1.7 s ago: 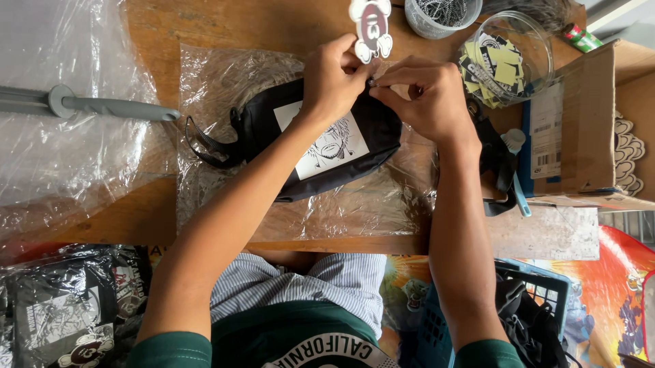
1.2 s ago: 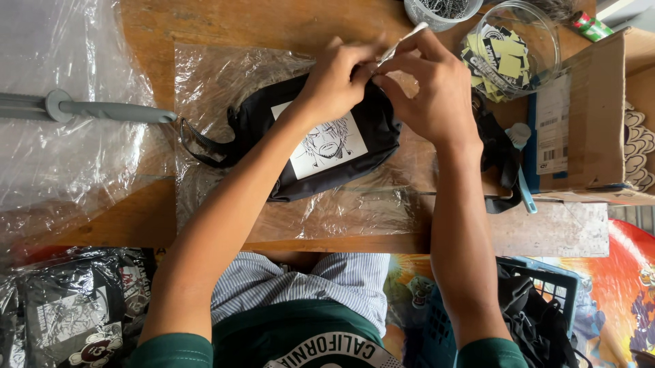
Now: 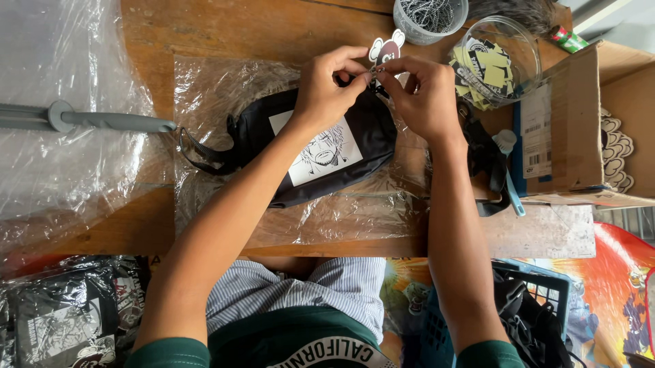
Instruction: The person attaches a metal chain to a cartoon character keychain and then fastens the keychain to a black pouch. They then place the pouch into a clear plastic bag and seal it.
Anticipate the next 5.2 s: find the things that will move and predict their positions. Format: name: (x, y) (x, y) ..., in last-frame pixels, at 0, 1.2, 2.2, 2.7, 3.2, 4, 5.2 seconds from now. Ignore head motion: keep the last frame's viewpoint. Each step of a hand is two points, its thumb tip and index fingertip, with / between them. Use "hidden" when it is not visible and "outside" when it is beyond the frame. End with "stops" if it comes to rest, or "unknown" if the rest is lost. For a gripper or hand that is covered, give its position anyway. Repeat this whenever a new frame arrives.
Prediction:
skull and crossbones cartoon keychain: (387, 52) (390, 53) (387, 57) (397, 62) (400, 61) (401, 56) (395, 61)
left hand: (369, 76)/(372, 53) (369, 80)/(361, 32) (360, 81)/(366, 39) (363, 68)/(368, 72) (378, 85)/(368, 85) (378, 69)/(376, 74) (368, 77)/(370, 78)
right hand: (381, 76)/(380, 73) (373, 75)/(374, 67) (379, 74)/(373, 68) (395, 80)/(387, 77) (391, 78)/(390, 70) (402, 77)/(393, 69) (401, 83)/(395, 77)

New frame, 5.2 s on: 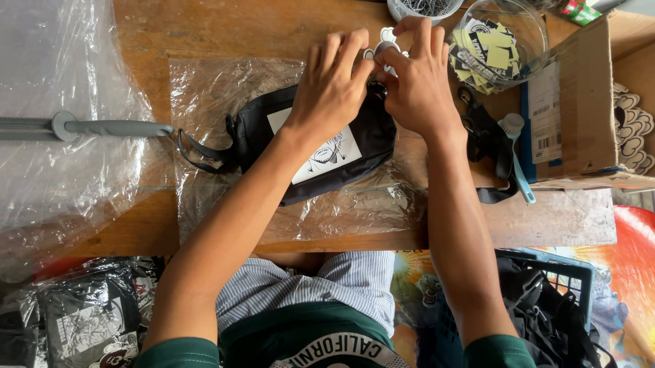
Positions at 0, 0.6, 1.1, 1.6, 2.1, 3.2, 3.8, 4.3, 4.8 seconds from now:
skull and crossbones cartoon keychain: (385, 50) (386, 49) (377, 51) (377, 54) (368, 55) (372, 58) (365, 52) (364, 43) (373, 37)
left hand: (358, 69)/(359, 69) (372, 69)/(366, 74) (376, 72)/(361, 81) (368, 66)/(364, 75) (366, 67)/(361, 72) (358, 86)/(355, 81) (360, 91)/(356, 90) (360, 93)/(358, 90) (359, 105)/(355, 100)
right hand: (392, 73)/(386, 66) (392, 72)/(385, 68) (390, 71)/(386, 70) (385, 70)/(384, 70) (381, 64)/(381, 67) (387, 72)/(369, 69) (393, 70)/(381, 58) (371, 62)/(395, 27) (383, 56)/(407, 28)

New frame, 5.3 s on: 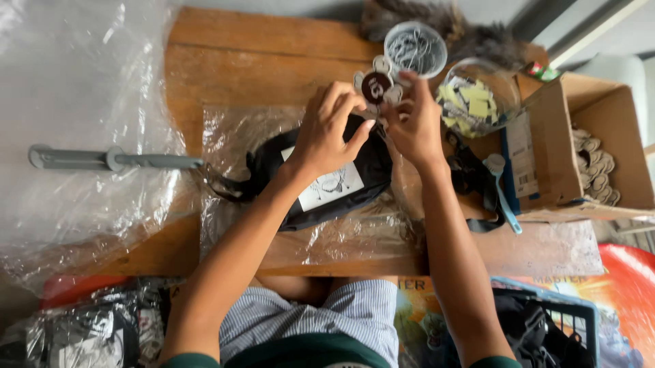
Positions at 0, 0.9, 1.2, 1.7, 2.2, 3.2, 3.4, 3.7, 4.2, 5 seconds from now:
black pouch with white character print: (321, 174) (332, 180) (374, 182) (447, 198) (422, 228) (453, 249) (488, 247) (475, 246) (391, 269) (386, 241)
skull and crossbones cartoon keychain: (378, 86) (389, 133) (443, 150) (508, 225) (466, 257) (469, 294) (494, 298) (482, 297) (407, 329) (395, 285)
clear plastic bag: (311, 185) (311, 185) (311, 185) (307, 172) (301, 137) (299, 130) (303, 131) (303, 127) (307, 125) (304, 144)
left hand: (368, 128)/(359, 117) (323, 153)/(304, 143) (315, 193)/(280, 161) (288, 202)/(323, 180) (303, 211)/(313, 172) (334, 227)/(320, 207) (332, 225)/(321, 214) (316, 201)/(317, 208) (335, 187)/(329, 190) (347, 210)/(346, 215)
right hand: (385, 106)/(398, 81) (388, 134)/(394, 135) (441, 155)/(478, 126) (501, 233)/(510, 214) (460, 264)/(469, 245) (463, 298)/(479, 287) (486, 300)/(501, 291) (475, 299)/(488, 295) (400, 333)/(417, 320) (389, 291)/(402, 274)

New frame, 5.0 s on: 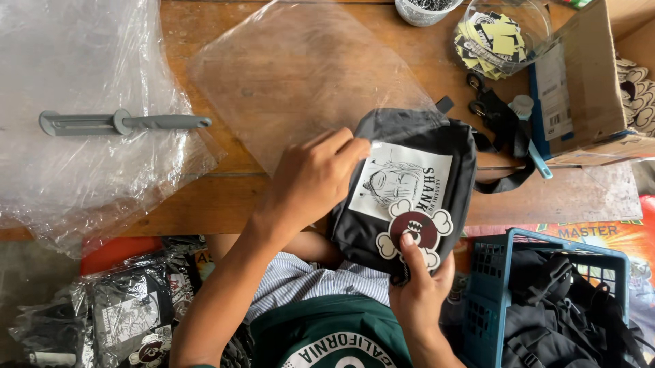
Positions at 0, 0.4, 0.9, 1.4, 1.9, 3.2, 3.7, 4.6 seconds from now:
black pouch with white character print: (403, 188) (397, 171) (386, 164) (377, 161) (370, 156) (357, 151) (350, 154) (309, 123)
skull and crossbones cartoon keychain: (413, 232) (400, 213) (383, 204) (374, 195) (355, 184) hidden (321, 186) (280, 152)
clear plastic bag: (312, 92) (306, 86) (297, 93) (295, 96) (298, 104) (297, 96) (299, 100) (298, 75)
left hand: (361, 153)/(360, 159) (337, 183)/(325, 160) (314, 187)/(322, 180) (303, 195)/(311, 189) (306, 214)/(316, 209) (354, 148)/(350, 153) (409, 199)/(406, 167) (358, 156)/(361, 138)
right hand: (407, 237)/(421, 221) (398, 217)/(407, 202) (409, 215)/(400, 201) (401, 207)/(400, 184) (366, 214)/(377, 191) (404, 166)/(407, 155) (430, 154)/(424, 146) (406, 141)/(408, 124)

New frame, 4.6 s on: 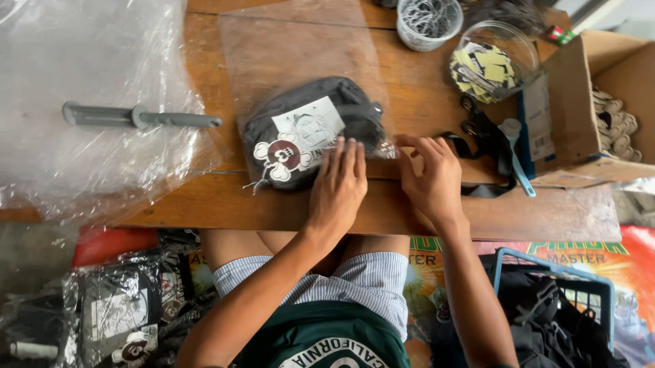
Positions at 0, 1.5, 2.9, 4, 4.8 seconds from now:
black pouch with white character print: (312, 131) (295, 124) (303, 93) (337, 148) (398, 235)
skull and crossbones cartoon keychain: (283, 155) (291, 139) (268, 100) (322, 182) (403, 273)
clear plastic bag: (305, 87) (297, 87) (299, 85) (311, 112) (313, 114)
left hand: (356, 165)/(359, 147) (246, 176)/(232, 166) (239, 173)/(236, 171) (304, 114)/(301, 95) (311, 125)/(310, 95)
right hand: (400, 153)/(403, 137) (294, 167)/(279, 148) (266, 138)/(269, 101) (357, 192)/(332, 182) (424, 277)/(430, 268)

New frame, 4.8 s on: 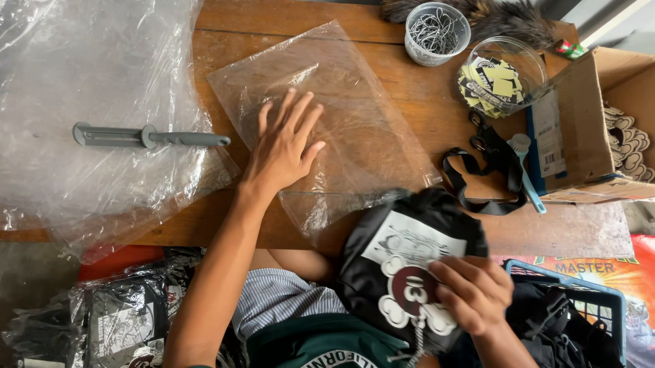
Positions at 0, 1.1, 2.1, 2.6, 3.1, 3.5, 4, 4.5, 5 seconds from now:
black pouch with white character print: (411, 256) (370, 171) (351, 169) stops
skull and crossbones cartoon keychain: (414, 290) (331, 193) (322, 191) stops
black shoulder strap with clips: (486, 167) (486, 167) (478, 161) (470, 163) (478, 158) (470, 160) (468, 161) stops
left hand: (321, 140)/(320, 111) (328, 142)/(329, 133) (430, 172)/(430, 167) (432, 158)/(436, 155) (431, 162)/(424, 158) (432, 163)/(426, 160) (432, 164)/(422, 163) stops
right hand: (438, 298)/(445, 290) (374, 238)/(370, 200) (498, 145)/(494, 130) (482, 151)/(499, 135) (451, 164)/(460, 138) (441, 165)/(454, 147) (440, 168)/(451, 153) (442, 166)/(449, 151) (441, 173)/(444, 158)

